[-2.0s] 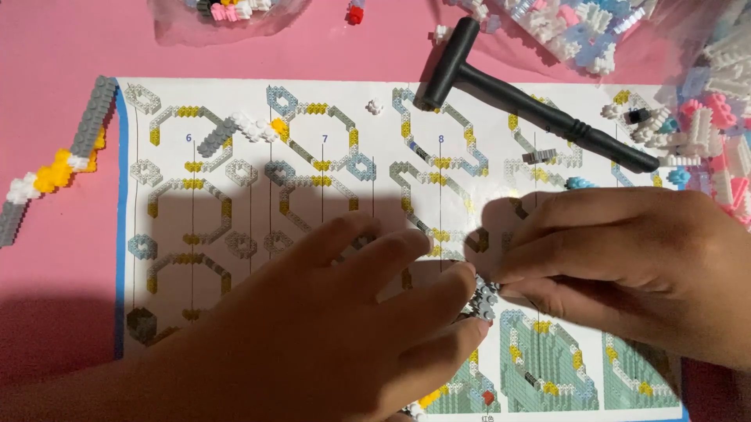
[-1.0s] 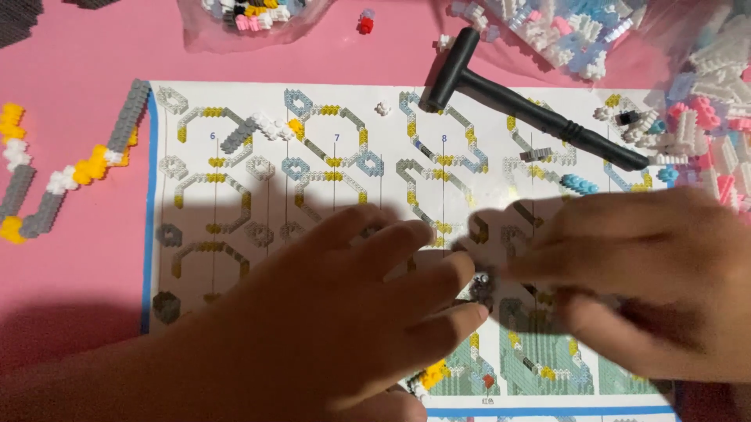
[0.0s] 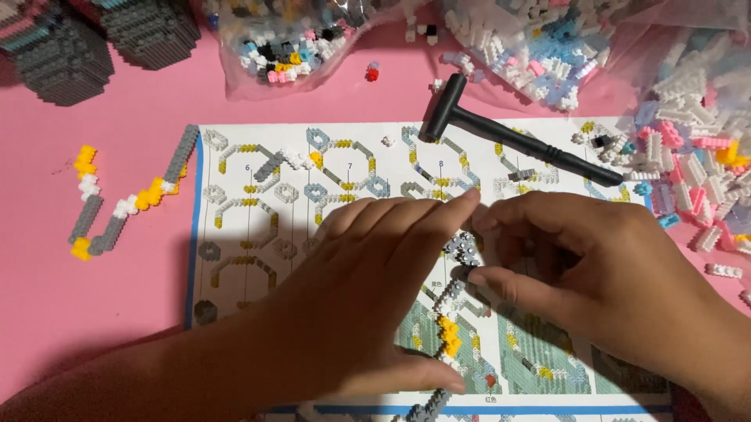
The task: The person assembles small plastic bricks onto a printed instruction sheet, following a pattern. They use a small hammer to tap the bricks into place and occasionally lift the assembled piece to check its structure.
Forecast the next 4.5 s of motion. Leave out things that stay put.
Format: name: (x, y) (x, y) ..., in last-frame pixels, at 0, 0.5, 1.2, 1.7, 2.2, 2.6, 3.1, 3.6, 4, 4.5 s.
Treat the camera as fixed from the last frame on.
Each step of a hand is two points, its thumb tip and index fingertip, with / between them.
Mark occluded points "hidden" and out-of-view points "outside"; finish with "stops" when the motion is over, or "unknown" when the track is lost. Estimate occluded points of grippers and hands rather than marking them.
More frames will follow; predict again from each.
large gray, white and yellow brick loop: (447, 332) (435, 347) (465, 282) (468, 283) (470, 284) (470, 281) (471, 281) (471, 273) (472, 277) (446, 295)
left hand: (455, 401)/(471, 200) (421, 259)/(486, 224) (443, 255)/(433, 273) (465, 322)/(452, 291) (460, 303)/(453, 288) (455, 303)/(448, 290) (450, 302)/(448, 289) (457, 302)/(453, 288) (453, 302)/(454, 277) (445, 345)/(453, 223)
right hand: (481, 283)/(481, 240) (491, 286)/(466, 254) (479, 273)/(469, 258) (486, 287)/(478, 269) (491, 289)/(482, 274) (492, 287)/(480, 274) (491, 287)/(478, 274) (482, 284)/(471, 271) (485, 285)/(472, 265) (490, 272)/(481, 266)

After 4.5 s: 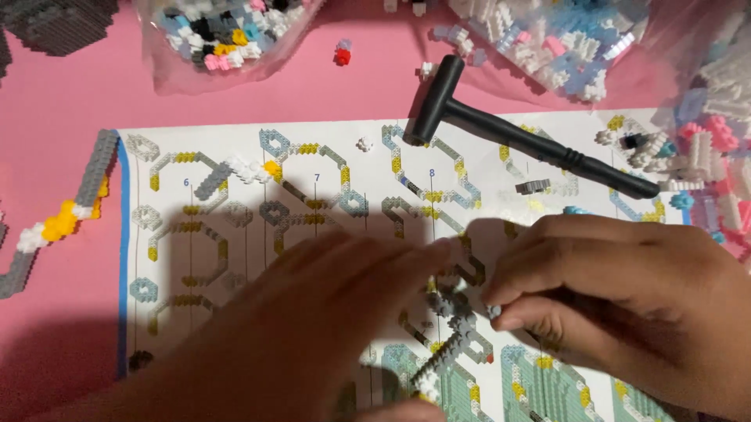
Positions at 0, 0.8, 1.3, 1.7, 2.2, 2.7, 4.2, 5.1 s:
large gray, white and yellow brick loop: (444, 354) (465, 327) (475, 333) (475, 334) (476, 336) (476, 334) (476, 330) (440, 403)
left hand: outside/(451, 254) (457, 347)/(449, 343) (459, 350)/(453, 321) (472, 342)/(447, 318) (458, 350)/(446, 319) (448, 358)/(450, 310) (481, 353)/(461, 334) (448, 325)/(443, 294)
right hand: (498, 321)/(486, 308) (509, 335)/(482, 272) (505, 326)/(485, 312) (507, 318)/(483, 312) (510, 321)/(480, 313) (512, 317)/(482, 315) (495, 324)/(471, 292) (510, 294)/(480, 244)

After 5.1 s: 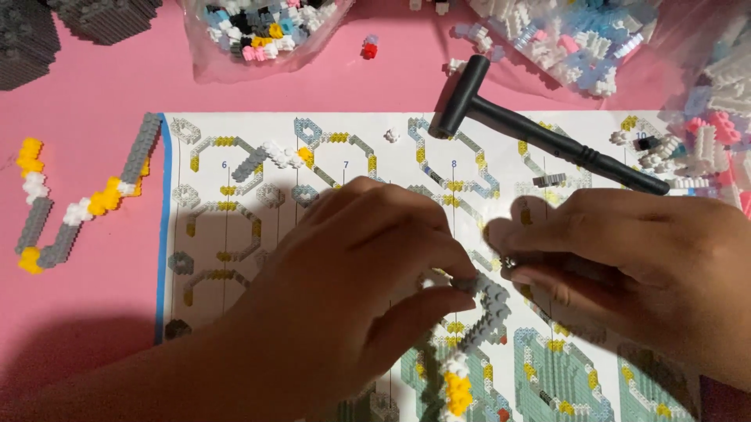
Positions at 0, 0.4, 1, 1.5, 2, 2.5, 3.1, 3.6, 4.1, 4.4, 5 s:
large gray, white and yellow brick loop: (460, 369) (475, 377) outside hidden (522, 397) (390, 296) (401, 308) (372, 389) outside outside (292, 384)
left hand: (467, 301)/(464, 273) (480, 308)/(467, 279) outside unknown
right hand: (521, 282)/(495, 233) (497, 385)/(475, 336) outside outside/(718, 389) outside outside/(591, 331) unknown

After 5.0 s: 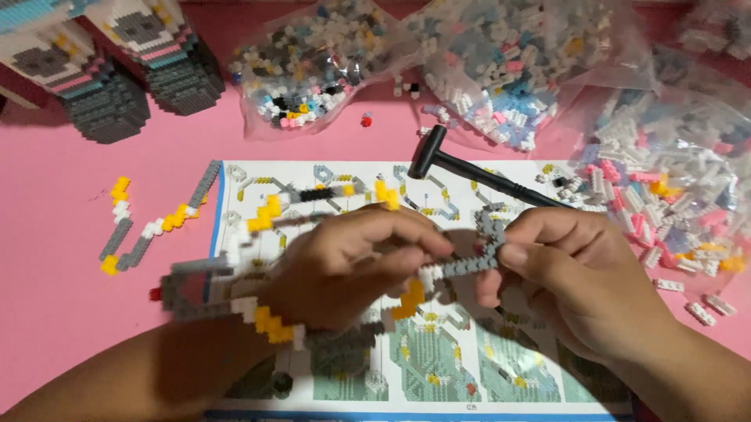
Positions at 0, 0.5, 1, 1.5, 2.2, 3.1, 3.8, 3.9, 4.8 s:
large gray, white and yellow brick loop: (317, 328) (277, 352) (267, 352) (259, 359) (304, 377) (299, 382) stops
small gray brick piece: hidden (450, 247) (447, 257) (450, 254) (511, 200) (442, 299) (442, 292) (439, 280) (483, 213)
left hand: (412, 253)/(443, 250) (439, 281)/(447, 285) (445, 299)/(429, 296) (426, 279)/(419, 286) (360, 250)/(327, 208) (431, 299)/(417, 300) (438, 297)/(424, 294) (427, 275)/(421, 285) (433, 310)/(432, 275)
right hand: (505, 247)/(504, 266) (470, 274)/(462, 275) (466, 272)/(459, 282) (467, 270)/(461, 280) (520, 217)/(517, 222) (451, 322)/(445, 294) (452, 305)/(445, 290) (450, 300)/(444, 280) (488, 214)/(497, 213)

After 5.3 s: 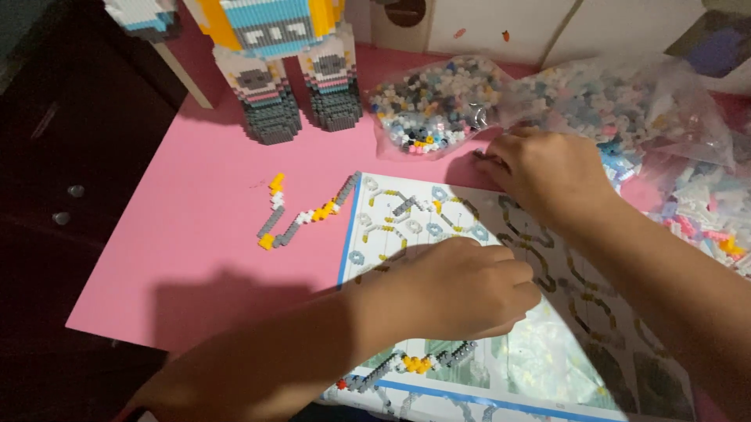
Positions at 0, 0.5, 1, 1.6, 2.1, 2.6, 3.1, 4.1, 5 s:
large gray, white and yellow brick loop: (415, 363) (415, 363) (415, 363) (415, 363) (415, 363) (415, 363) (415, 363) (396, 245) (392, 244)
long gray brick: (404, 207) (404, 203) (527, 208) (530, 234) (524, 224) (535, 237) (609, 255) (561, 298) (543, 333)
left hand: (509, 303)/(505, 302) (491, 300)/(507, 313) (509, 216)/(507, 182) (522, 238)/(529, 228) (506, 230)/(517, 213) (509, 228)/(513, 227) (456, 216)/(456, 201) (480, 305)/(471, 322) (476, 334)/(464, 333)
right hand: (483, 161)/(510, 164) (421, 212)/(409, 192) (535, 224)/(539, 204) (543, 230)/(537, 218) (528, 243)/(528, 215) (539, 245)/(537, 239) (598, 270)/(604, 266) (567, 308)/(563, 313) (552, 349)/(533, 309)

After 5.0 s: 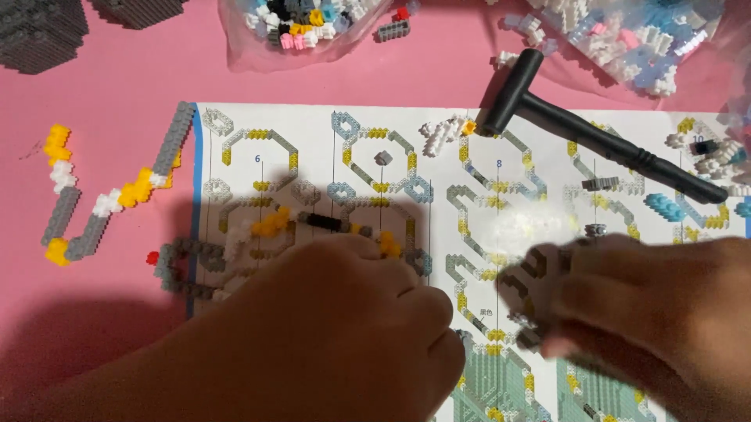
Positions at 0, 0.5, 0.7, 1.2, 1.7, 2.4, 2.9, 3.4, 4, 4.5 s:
long gray brick: (528, 338) (526, 322) (511, 308) (498, 318) (493, 317) (493, 313) hidden hidden (488, 303) hidden
left hand: (417, 360)/(396, 363) (424, 318)/(405, 344) (423, 312)/(408, 339) (419, 316)/(415, 333) (420, 314)/(409, 332) (464, 329)/(445, 326) (449, 344)/(441, 342) (446, 338)/(427, 354) (441, 342)/(444, 338) (418, 325)/(487, 299)
right hand: (542, 351)/(514, 291) (538, 351)/(491, 281) (523, 338)/(501, 268) (505, 353)/(505, 298) (501, 345)/(496, 287) (491, 340)/(485, 275) (496, 337)/(484, 277) (497, 337)/(483, 273) (502, 330)/(475, 256) (511, 348)/(481, 248)

